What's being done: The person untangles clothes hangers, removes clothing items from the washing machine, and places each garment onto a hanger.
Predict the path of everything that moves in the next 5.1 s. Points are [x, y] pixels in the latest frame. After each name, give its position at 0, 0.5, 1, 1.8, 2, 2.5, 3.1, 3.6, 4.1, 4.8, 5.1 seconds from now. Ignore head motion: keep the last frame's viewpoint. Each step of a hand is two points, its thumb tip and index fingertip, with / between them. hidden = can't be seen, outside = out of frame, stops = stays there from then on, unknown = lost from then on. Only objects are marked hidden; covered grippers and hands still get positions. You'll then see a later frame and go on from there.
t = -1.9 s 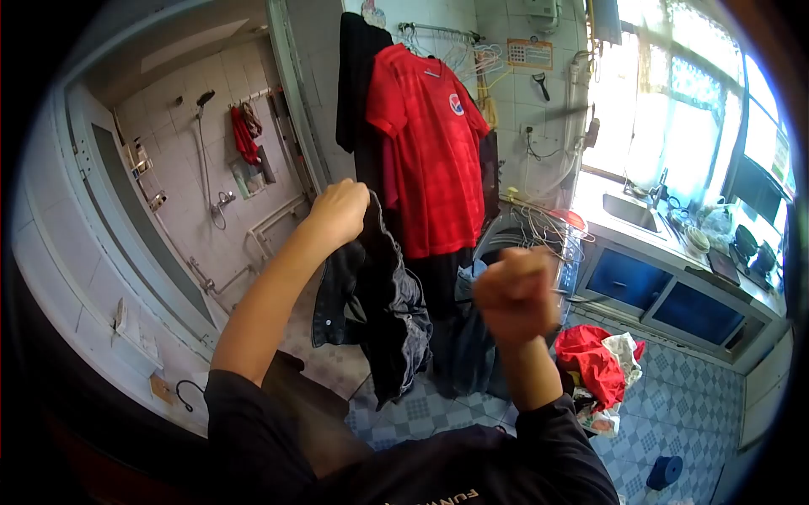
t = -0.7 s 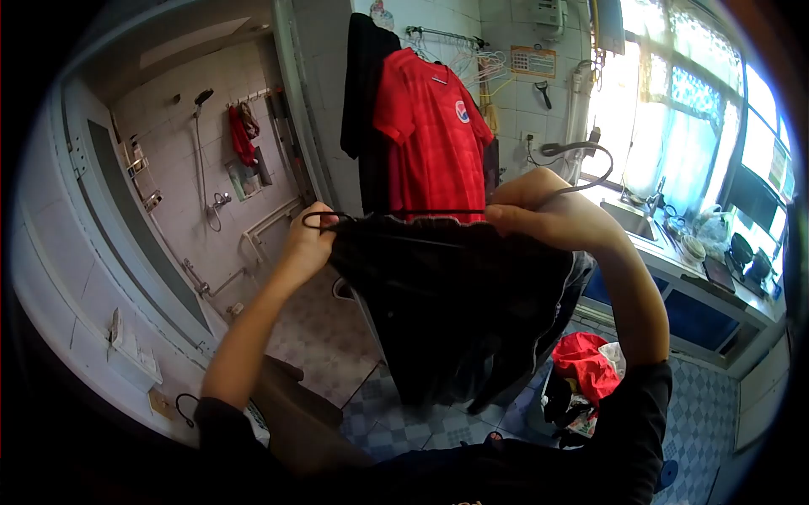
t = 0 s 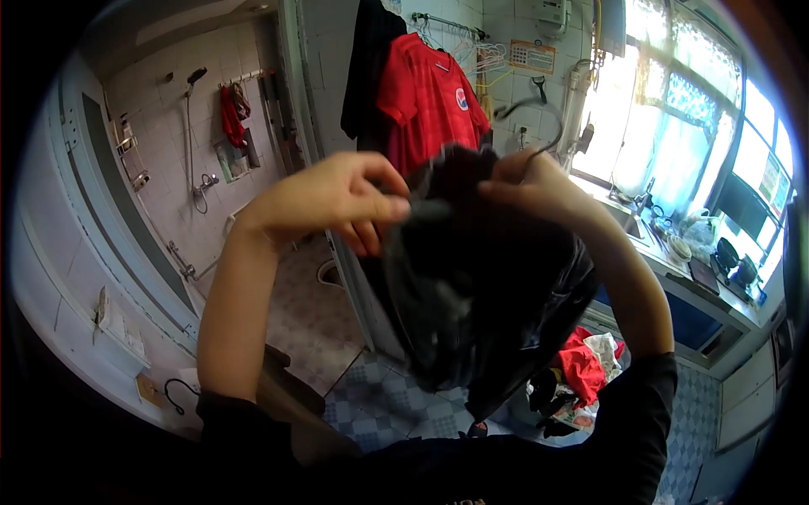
dark gray jeans: [478, 278] [444, 309] [419, 355] [317, 411] [310, 428] [289, 443] [247, 420] [247, 420] [247, 420] [247, 420] hidden
black hanger: [512, 170] [465, 205] [345, 293] [235, 398] [228, 403] [209, 420] hidden hidden hidden hidden hidden
bunch of wire hangers: [531, 228] [531, 228] [531, 228] [531, 228] [531, 228] [531, 228] [531, 228] [543, 226] [543, 218] [543, 216] [549, 212]
left hand: [399, 199]/[397, 196] [393, 234]/[389, 250] [345, 346]/[360, 348] [332, 432]/[326, 424] [335, 436]/[330, 429] [370, 483]/[367, 480] [390, 461]/[386, 459] [486, 273]/[484, 264] [509, 258]/[490, 253] [518, 232]/[520, 235] [524, 223]/[527, 223]
right hand: [485, 191]/[498, 198] [431, 201]/[451, 231] [318, 308]/[350, 303] [186, 391]/[203, 392] [214, 394]/[213, 386] [345, 452]/[356, 458] [495, 306]/[492, 308] [531, 239]/[532, 234] [534, 232]/[537, 231] [535, 235]/[540, 223] [541, 229]/[544, 213]

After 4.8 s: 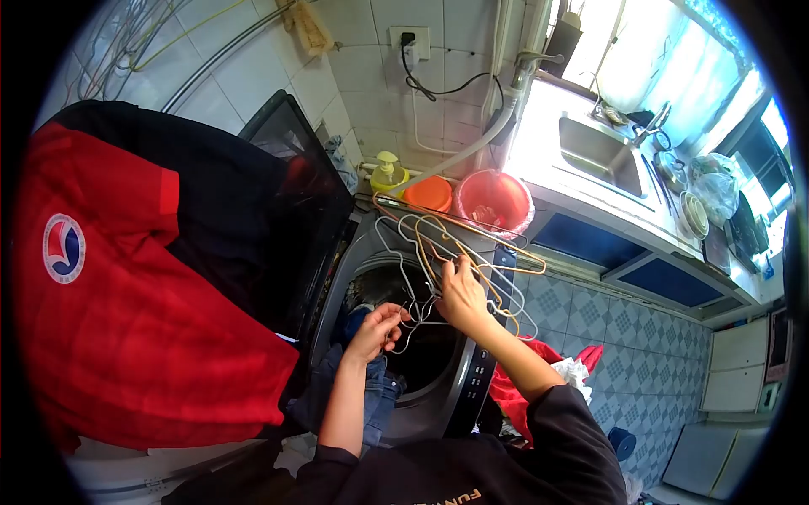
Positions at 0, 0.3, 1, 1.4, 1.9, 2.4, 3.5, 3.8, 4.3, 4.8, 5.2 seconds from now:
bunch of wire hangers: [455, 259] [468, 260] [466, 262] [462, 241] [470, 242] [488, 250] [490, 242] [479, 224] [477, 246] [478, 269] [481, 279]
black hanger: [436, 225] [436, 225] [430, 231] [414, 223] [432, 234] [444, 214] [348, 273] [343, 276] [329, 302] [325, 358] [389, 369]
left hand: [398, 314]/[404, 314] [404, 309]/[412, 305] [441, 303]/[443, 283] [452, 267]/[453, 262] [473, 246]/[462, 246] [488, 219]/[483, 224] [435, 325]/[412, 326] [432, 328]/[410, 324] [407, 380]/[396, 369] [447, 455]/[409, 447] [499, 457]/[477, 440]
right hand: [440, 298]/[451, 269] [452, 286]/[460, 246] [461, 288]/[459, 255] [480, 279]/[469, 235] [474, 275]/[475, 235] [476, 275]/[483, 235] [492, 261]/[491, 242] [483, 248]/[484, 229] [460, 261]/[463, 245] [442, 308]/[449, 270] [426, 428]/[421, 402]

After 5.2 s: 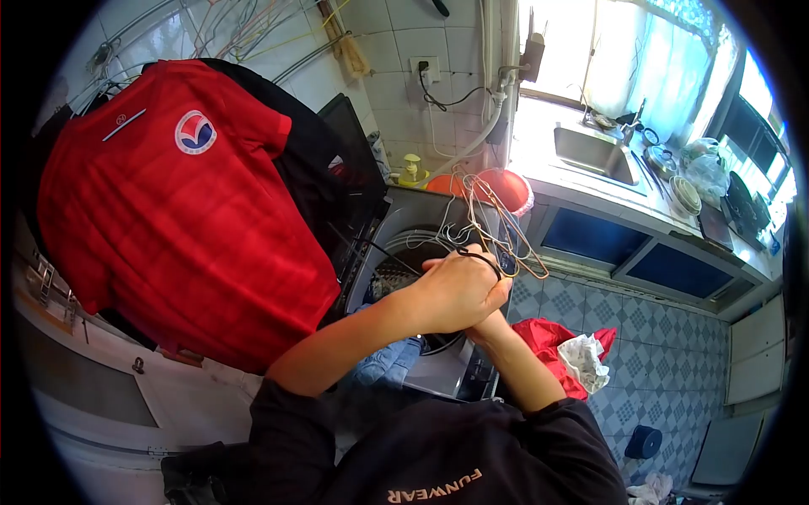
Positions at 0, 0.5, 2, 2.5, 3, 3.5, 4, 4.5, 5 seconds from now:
black hanger: [417, 271] [469, 300] outside outside outside outside hidden hidden hidden
blue jeans: [386, 360] [375, 347] outside outside outside outside outside outside hidden
left hand: [505, 286]/[487, 288] [426, 327]/[404, 321] outside outside outside [170, 498]/[171, 499] [157, 502]/[161, 502] outside/[129, 497] [140, 502]/[129, 492]
right hand: [447, 288]/[442, 269] [489, 309]/[472, 304] outside outside outside outside unknown

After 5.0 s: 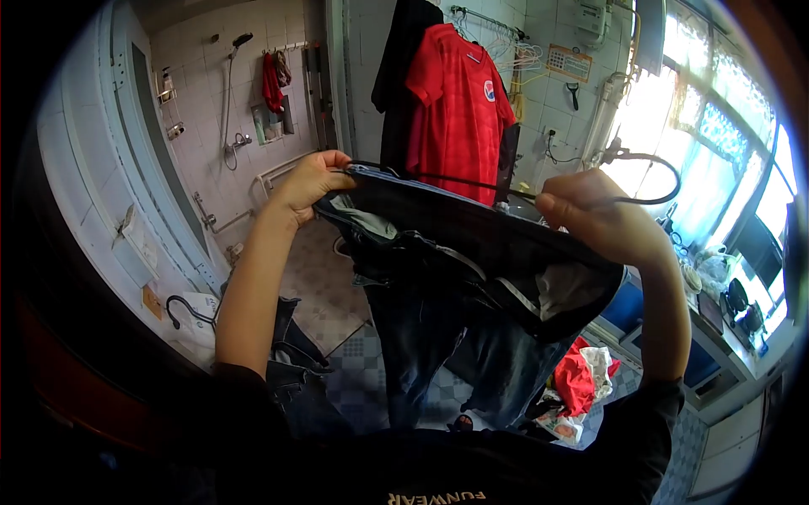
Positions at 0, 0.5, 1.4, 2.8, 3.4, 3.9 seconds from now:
black hanger: [537, 198] [546, 212] [484, 223] [482, 247] [238, 333] [344, 271]
blue jeans: [468, 278] [461, 263] [464, 297] [446, 329] [319, 377] [362, 332]
left hand: [357, 180]/[350, 167] [361, 156]/[349, 143] [393, 255]/[387, 239] [342, 294]/[345, 290] [327, 377]/[338, 357] [371, 371]/[365, 359]
right hand: [537, 199]/[543, 217] [541, 206]/[566, 238] [474, 211]/[492, 232] [471, 252]/[469, 262] [225, 326]/[223, 335] [304, 277]/[317, 286]

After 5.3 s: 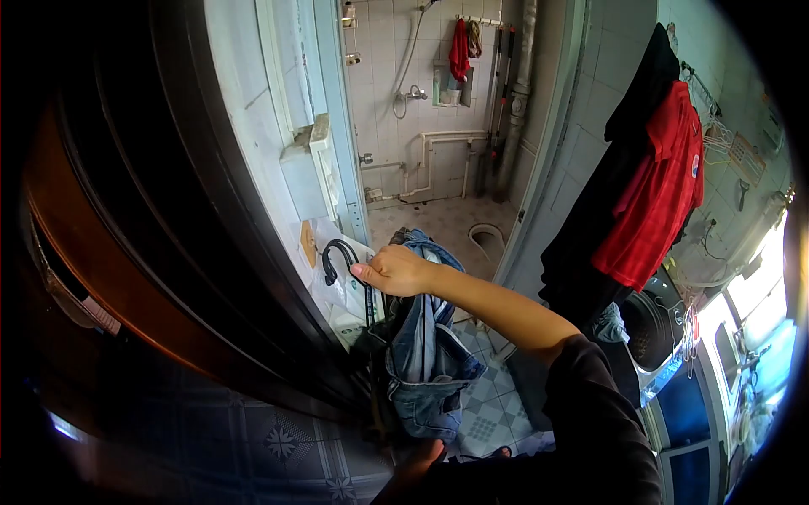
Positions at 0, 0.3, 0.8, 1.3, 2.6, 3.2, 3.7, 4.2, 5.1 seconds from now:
black hanger: [373, 280] [370, 281] [352, 287] hidden hidden hidden hidden hidden hidden
blue jeans: [423, 347] [414, 354] [395, 356] stops
black shorts with white pockets: hidden hidden hidden hidden [588, 358] [663, 303] [715, 256] [684, 362] [644, 383]
left hand: [442, 419]/[443, 412] [437, 403]/[440, 400] [434, 456]/[433, 460] [511, 414]/[511, 413] [623, 314]/[626, 310] [646, 304]/[650, 295] [672, 284]/[661, 256] [670, 314]/[673, 313] [646, 362]/[641, 358]
right hand: [350, 268]/[383, 283] [369, 289]/[382, 277] [504, 376]/[509, 376] [573, 407]/[574, 407] [591, 359]/[587, 353] [673, 304]/[671, 302] [748, 246]/[744, 233] [715, 360]/[711, 347] [685, 324]/[686, 320]

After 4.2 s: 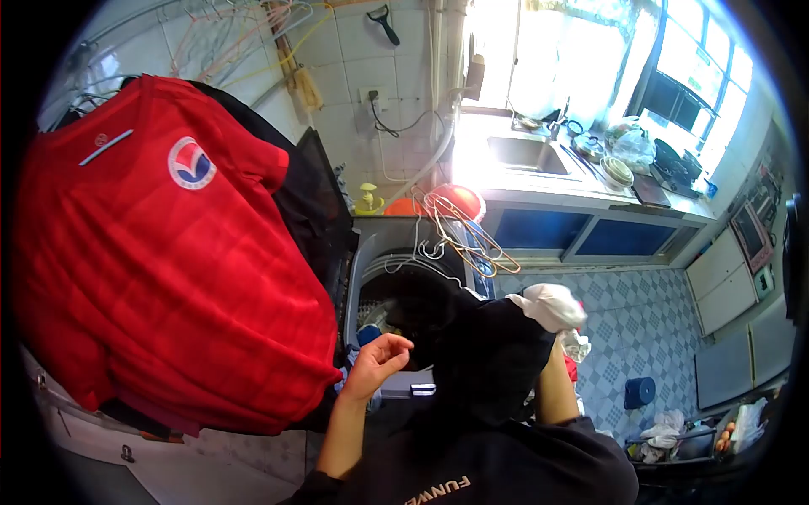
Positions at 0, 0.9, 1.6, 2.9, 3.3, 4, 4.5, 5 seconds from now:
black shorts with white pockets: [493, 353] [475, 360] [478, 350] [474, 343] [474, 343] [484, 370] [407, 478] outside
white wire hanger: hidden hidden hidden [473, 210] [485, 216] [520, 283] [483, 424] outside
left hand: [406, 359]/[410, 343] [450, 351]/[442, 345] [450, 344]/[441, 338] [436, 260]/[431, 255] [434, 284]/[428, 277] [465, 362]/[463, 350] [373, 465]/[366, 462] outside
right hand: [542, 317]/[517, 296] [450, 239]/[447, 232] [451, 252]/[443, 249] [451, 227]/[440, 226] [479, 221]/[473, 214] [536, 264]/[525, 271] [504, 401]/[491, 399] outside

